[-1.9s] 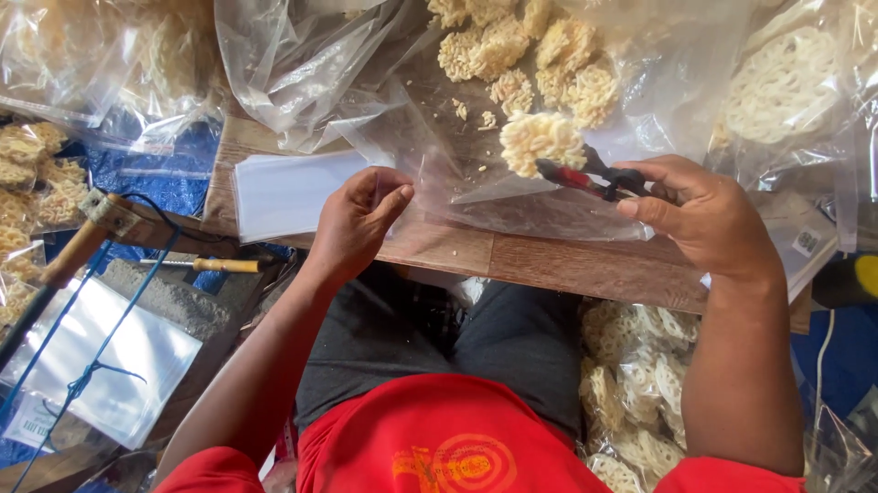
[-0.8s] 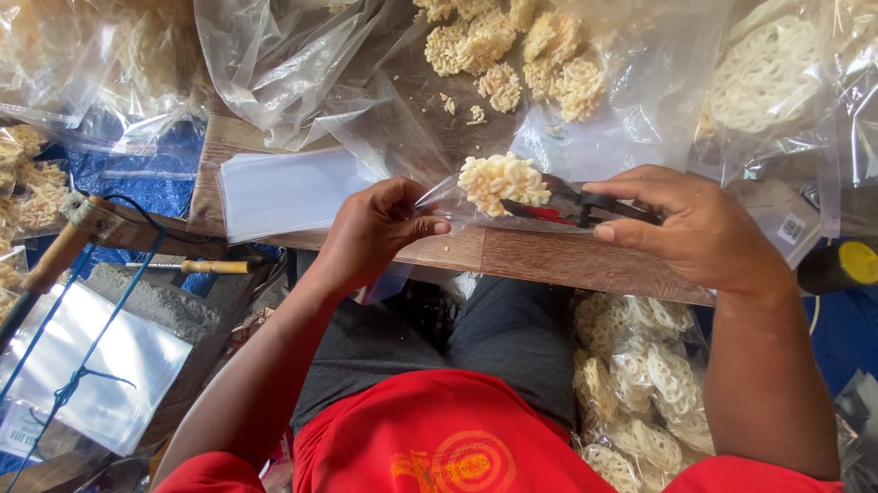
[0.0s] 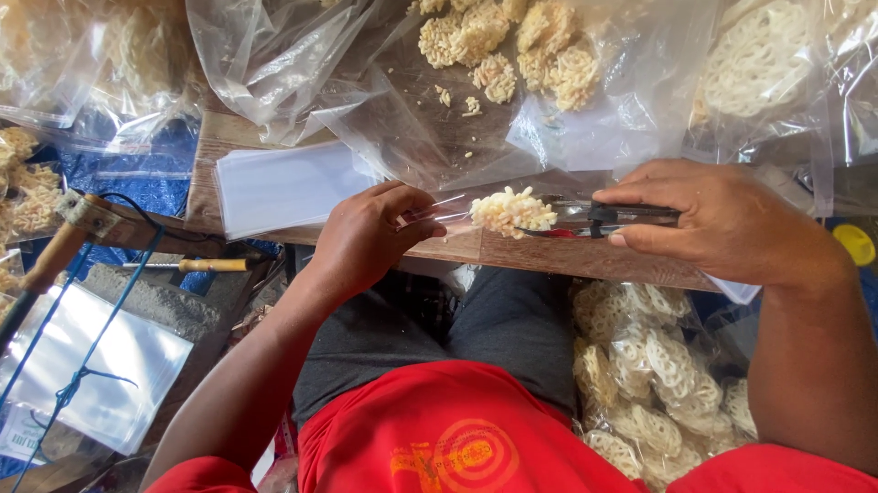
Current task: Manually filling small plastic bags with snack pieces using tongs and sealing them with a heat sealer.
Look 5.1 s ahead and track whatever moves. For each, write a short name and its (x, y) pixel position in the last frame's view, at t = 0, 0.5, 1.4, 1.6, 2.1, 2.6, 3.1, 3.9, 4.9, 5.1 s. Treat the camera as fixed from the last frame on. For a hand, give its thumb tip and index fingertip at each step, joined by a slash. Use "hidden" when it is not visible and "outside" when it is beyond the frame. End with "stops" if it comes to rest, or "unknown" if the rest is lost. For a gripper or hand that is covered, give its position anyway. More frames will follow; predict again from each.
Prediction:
red and black metal tongs: (597, 219) (599, 229) (607, 224) (601, 233) (582, 224) (603, 198) (586, 204) (579, 210) (556, 207) (558, 173)
small clear plastic bag: (428, 226) (437, 231) (437, 229) (442, 233) (453, 236) (440, 231) (443, 234) (445, 238) (461, 263) (442, 260)
round puffed rice cracker: (512, 212) (516, 223) (523, 220) (520, 232) (512, 229) (519, 206) (510, 211) (506, 217) (489, 223) (470, 220)
left hand: (438, 230)/(426, 213) (447, 239)/(427, 233) (434, 234)/(422, 221) (444, 239)/(430, 227) (467, 240)/(449, 235) (440, 230)/(427, 229) (447, 237)/(427, 234) (451, 227)/(439, 236) (471, 246)/(479, 223) (449, 231)/(459, 210)
right hand: (625, 248)/(602, 202) (633, 254)/(611, 210) (640, 248)/(620, 207) (640, 252)/(616, 214) (619, 244)/(600, 203) (649, 211)/(620, 180) (625, 225)/(603, 189) (612, 231)/(590, 194) (590, 220)/(566, 195) (606, 188)/(584, 155)

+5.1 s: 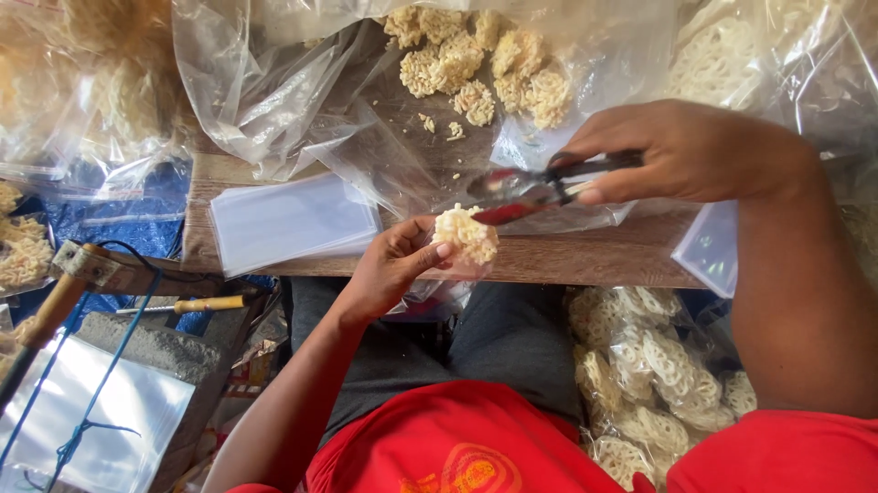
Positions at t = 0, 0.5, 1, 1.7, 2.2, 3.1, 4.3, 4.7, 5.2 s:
red and black metal tongs: (546, 188) (557, 186) (540, 229) (508, 129) (548, 116) (553, 198) (511, 128) (519, 72) (536, 101)
small clear plastic bag: (442, 278) (444, 278) (453, 268) (406, 307) (389, 179) (448, 221) (345, 272) (340, 262) (385, 187)
round puffed rice cracker: (465, 237) (466, 225) (461, 262) (393, 268) (394, 177) (429, 234) (351, 286) (347, 278) (370, 204)
round puffed rice cracker: (475, 103) (475, 103) (475, 103) (475, 103) (489, 86) (474, 214) (335, 246) (331, 242) (391, 188)
round puffed rice cracker: hidden hidden hidden (516, 45) (516, 45) (516, 45) (516, 45) (516, 45) (485, 81)
left hand: (446, 250)/(453, 229) (440, 236)/(446, 224) (467, 232)/(473, 223) (397, 289)/(384, 242) (408, 204)/(387, 159) (440, 252)/(458, 191) (344, 284)/(335, 238) (344, 279)/(325, 225) (384, 223)/(364, 156)
right hand: (593, 198)/(569, 169) (586, 213)/(566, 183) (560, 249)/(537, 231) (507, 149)/(511, 115) (562, 153)/(567, 119) (582, 213)/(555, 180) (523, 154)/(524, 110) (516, 106)/(537, 82) (563, 140)/(562, 126)

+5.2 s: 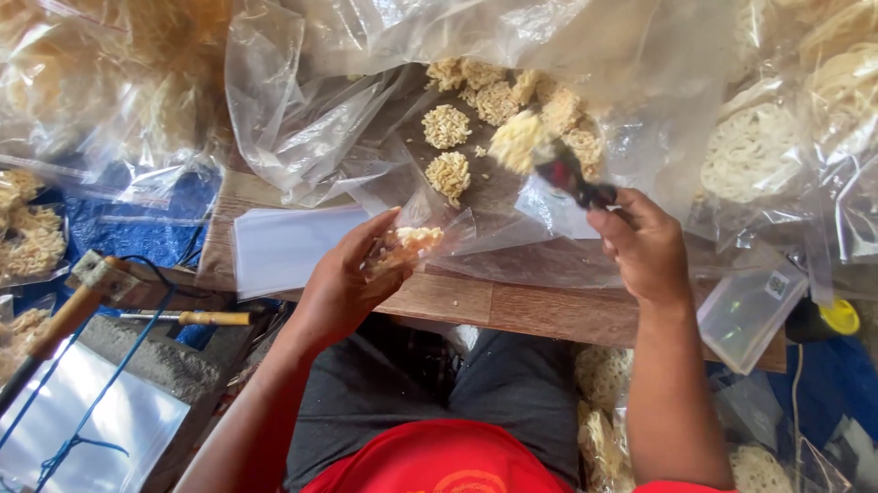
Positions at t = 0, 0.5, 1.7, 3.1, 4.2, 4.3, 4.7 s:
red and black metal tongs: (573, 179) (594, 248) (521, 248) stops
small clear plastic bag: (412, 240) (430, 252) (464, 278) (383, 305) (170, 415) (167, 419) (133, 431)
round puffed rice cracker: (395, 255) (411, 262) (466, 315) (394, 336) (185, 423) (182, 427) (172, 441)
round puffed rice cracker: (417, 240) (442, 253) (468, 277) (387, 308) (176, 411) (173, 416) (146, 427)
round puffed rice cracker: (519, 141) (509, 226) (451, 234) (373, 285) (167, 401) (165, 407) (138, 423)
left hand: (407, 274)/(395, 207) (421, 285)/(424, 218) (454, 244)/(457, 221) (318, 270)/(335, 261) (90, 457)/(73, 453) (114, 455)/(84, 447) (98, 466)/(90, 465)
right hand: (593, 210)/(593, 194) (635, 294)/(628, 245) (469, 228)/(465, 216) (407, 241)/(404, 245) (185, 373)/(160, 367) (174, 381)/(147, 372) (156, 395)/(145, 396)

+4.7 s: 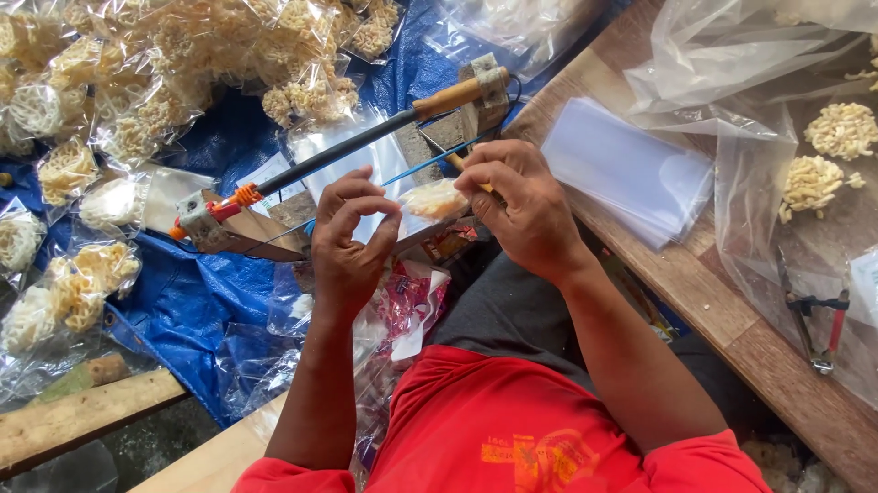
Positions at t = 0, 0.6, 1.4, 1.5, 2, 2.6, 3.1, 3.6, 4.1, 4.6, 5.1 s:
red and black metal tongs: (812, 315) (812, 315) (812, 315) (812, 315) (812, 315) (812, 315) (812, 315) (812, 315) (817, 336) (778, 343) (816, 250)
small clear plastic bag: (432, 201) (384, 207) (385, 206) (385, 207) (429, 223) (683, 362) hidden hidden hidden hidden hidden
round puffed rice cracker: (432, 230) (403, 235) (402, 238) (403, 236) (444, 250) (675, 376) hidden hidden hidden hidden hidden
round puffed rice cracker: (425, 206) (388, 199) (387, 197) (389, 199) (434, 222) (684, 363) hidden hidden hidden hidden hidden
round puffed rice cracker: (432, 199) (367, 177) (369, 177) (370, 176) (419, 205) (692, 350) hidden hidden hidden hidden hidden
small clear plastic bag: hidden hidden hidden hidden hidden hidden (689, 216) (689, 216) (672, 202) (671, 206) (713, 195)
left hand: (397, 207)/(397, 202) (315, 178)/(300, 183) (315, 173)/(298, 186) (317, 173)/(301, 186) (353, 202)/(331, 202) (679, 352)/(691, 334) (466, 135)/(528, 112) (638, 248)/(652, 243) (629, 214)/(636, 202) (665, 212)/(645, 209) (649, 156)/(651, 160)
right hand: (463, 188)/(459, 183) (392, 130)/(417, 129) (393, 130)/(421, 131) (392, 130)/(421, 134) (444, 158)/(473, 157) (708, 333)/(695, 326) outside (820, 381)/outside (806, 378)/outside (782, 388)/(839, 358) (816, 294)/outside

